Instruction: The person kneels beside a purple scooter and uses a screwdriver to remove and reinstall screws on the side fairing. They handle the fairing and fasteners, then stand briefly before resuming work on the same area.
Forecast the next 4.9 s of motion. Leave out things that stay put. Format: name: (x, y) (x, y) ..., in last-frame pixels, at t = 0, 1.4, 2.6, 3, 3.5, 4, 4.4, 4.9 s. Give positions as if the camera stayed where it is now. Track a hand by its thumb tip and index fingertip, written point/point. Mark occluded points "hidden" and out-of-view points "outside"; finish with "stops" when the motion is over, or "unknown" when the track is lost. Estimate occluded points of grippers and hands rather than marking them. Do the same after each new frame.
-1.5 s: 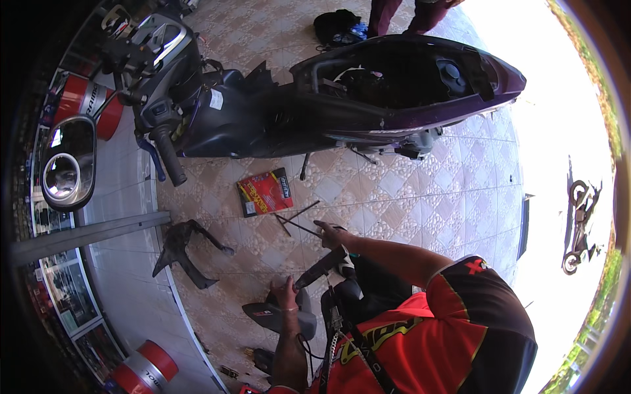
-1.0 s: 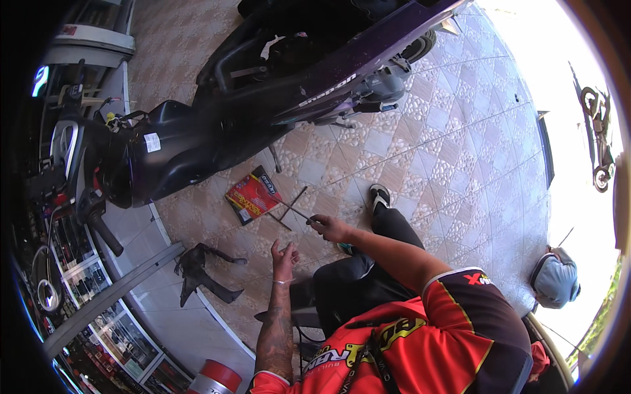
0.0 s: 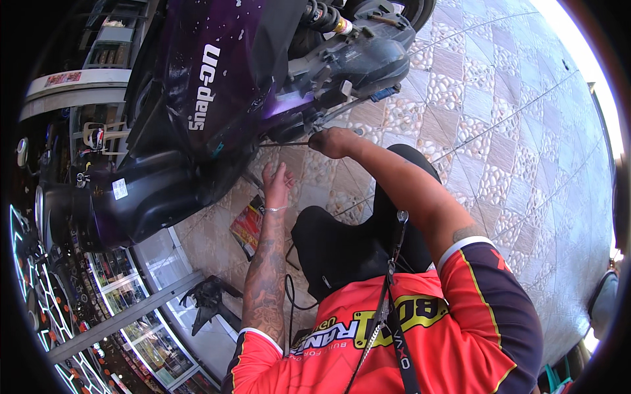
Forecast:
long screwdriver with teal handle: (306, 144) (312, 145) (313, 147) (314, 145) (320, 154) (319, 143) stops
left hand: (282, 165)/(273, 163) (273, 147)/(275, 147) (273, 147)/(275, 146) (272, 146)/(274, 145) stops
right hand: (312, 146)/(313, 144) (312, 146)/(313, 145) (312, 149)/(317, 147) (316, 147)/(318, 148) (350, 138)/(356, 159) (346, 135)/(350, 136) (353, 131)/(349, 139) (349, 138)/(348, 138)

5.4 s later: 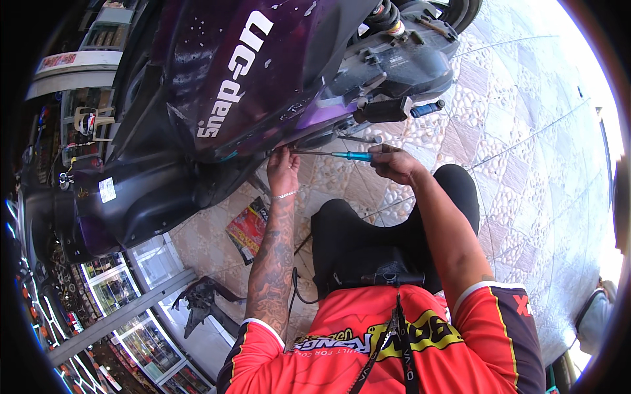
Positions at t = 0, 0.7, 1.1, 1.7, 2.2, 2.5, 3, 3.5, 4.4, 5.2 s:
long screwdriver with teal handle: (339, 155) (340, 151) (339, 155) (339, 157) (335, 167) (333, 161) (335, 164) (342, 165) (355, 167) (378, 174)
left hand: (284, 149)/(285, 146) (284, 149)/(285, 144) (284, 150)/(284, 145) (284, 151)/(285, 145) (284, 152)/(285, 148) (283, 151)/(284, 147) (283, 151)/(284, 147) (285, 154)/(285, 150) (283, 173)/(275, 171) (291, 220)/(282, 217)
right hand: (373, 156)/(373, 153) (374, 146)/(370, 147) (372, 151)/(372, 153) (365, 165)/(362, 158) (341, 173)/(345, 168) (338, 172)/(341, 165) (327, 170)/(331, 165) (349, 171)/(351, 166) (351, 181)/(354, 174) (379, 169)/(381, 169)

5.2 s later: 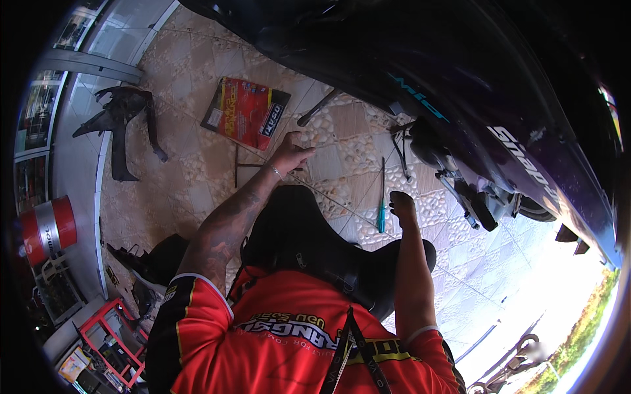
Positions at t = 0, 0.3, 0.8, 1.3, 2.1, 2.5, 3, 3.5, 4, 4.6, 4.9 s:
left hand: (312, 151)/(299, 137) (299, 164)/(290, 153) (289, 174)/(274, 167) (282, 207)/(271, 197) (280, 211)/(275, 206) (276, 209)/(261, 201) (278, 211)/(276, 211) (280, 208)/(278, 213) (282, 206)/(258, 200) (286, 207)/(277, 209) (283, 208)/(263, 198)
right hand: (390, 194)/(388, 195) (370, 194)/(374, 194) (372, 163)/(374, 163) (380, 122)/(389, 109) (392, 134)/(393, 134) (379, 142)/(383, 147) (379, 142)/(383, 149) (376, 147)/(386, 135) (401, 113)/(422, 117) (410, 118)/(443, 127) (396, 113)/(428, 120)

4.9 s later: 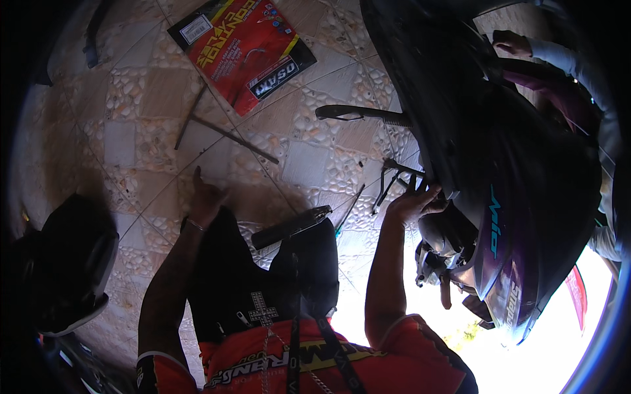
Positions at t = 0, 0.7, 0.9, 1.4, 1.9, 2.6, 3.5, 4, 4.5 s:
left hand: (226, 192)/(203, 169) (231, 188)/(199, 164) (231, 187)/(199, 164) (235, 188)/(204, 165) (233, 185)/(205, 161) (231, 186)/(196, 167) (234, 184)/(202, 162) stops
right hand: (439, 186)/(448, 198) (424, 188)/(436, 190) (439, 186)/(452, 194) (443, 182)/(459, 187) (433, 179)/(449, 187) (419, 129)/(422, 134) (417, 106)/(405, 100) (424, 89)/(418, 77) (355, 102)/(361, 92)

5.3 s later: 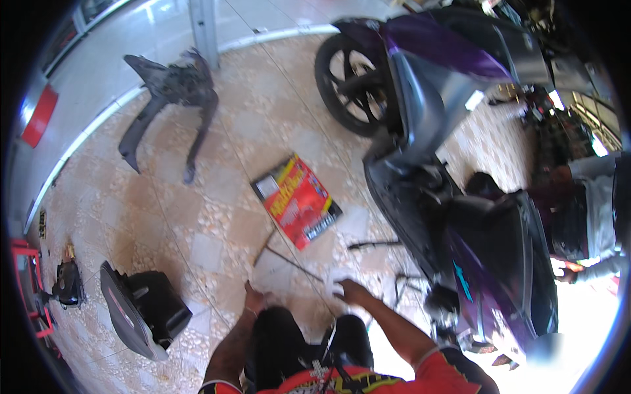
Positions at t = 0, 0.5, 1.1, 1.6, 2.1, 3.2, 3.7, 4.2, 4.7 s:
long screwdriver with teal handle: (370, 323) (370, 323) (370, 323) (370, 323) (370, 323) (366, 319) (327, 275) (310, 187) (318, 169)
left hand: (269, 289)/(245, 276) (268, 301)/(246, 290) (268, 300)/(246, 288) (268, 299)/(246, 286) (269, 299)/(247, 286) (261, 298)/(241, 284) (261, 294)/(239, 281) (240, 259)/(223, 248) (240, 235)/(224, 228)
right hand: (333, 295)/(335, 283) (329, 268)/(332, 256) (297, 270)/(316, 242) (304, 258)/(320, 239) (369, 179)/(369, 164) (366, 318)/(371, 318) (325, 282)/(324, 285) (300, 189)/(300, 191) (314, 168)/(317, 165)

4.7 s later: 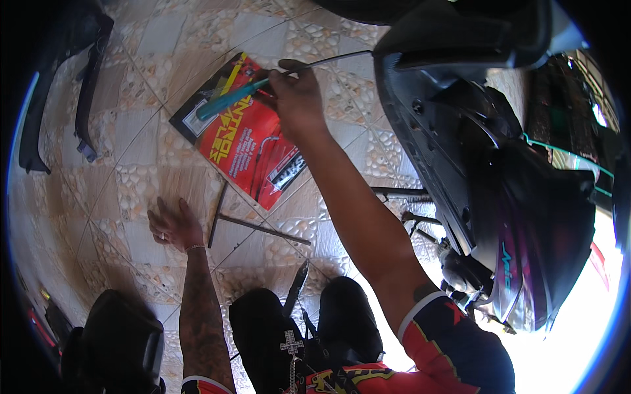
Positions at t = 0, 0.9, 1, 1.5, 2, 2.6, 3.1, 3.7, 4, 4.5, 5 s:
long screwdriver with teal handle: (281, 76) (273, 65) (273, 65) (274, 65) (269, 65) (268, 64) (271, 69) (272, 68) (272, 67) (272, 58) (272, 51)
right hand: (274, 72)/(281, 67) (275, 66)/(284, 61) (276, 67)/(284, 60) (277, 65)/(284, 58) (276, 64)/(285, 53) (277, 61)/(283, 58) (278, 67)/(286, 61) (277, 67)/(286, 60) (279, 64)/(286, 57) (290, 53)/(282, 56) (250, 61)/(271, 52)

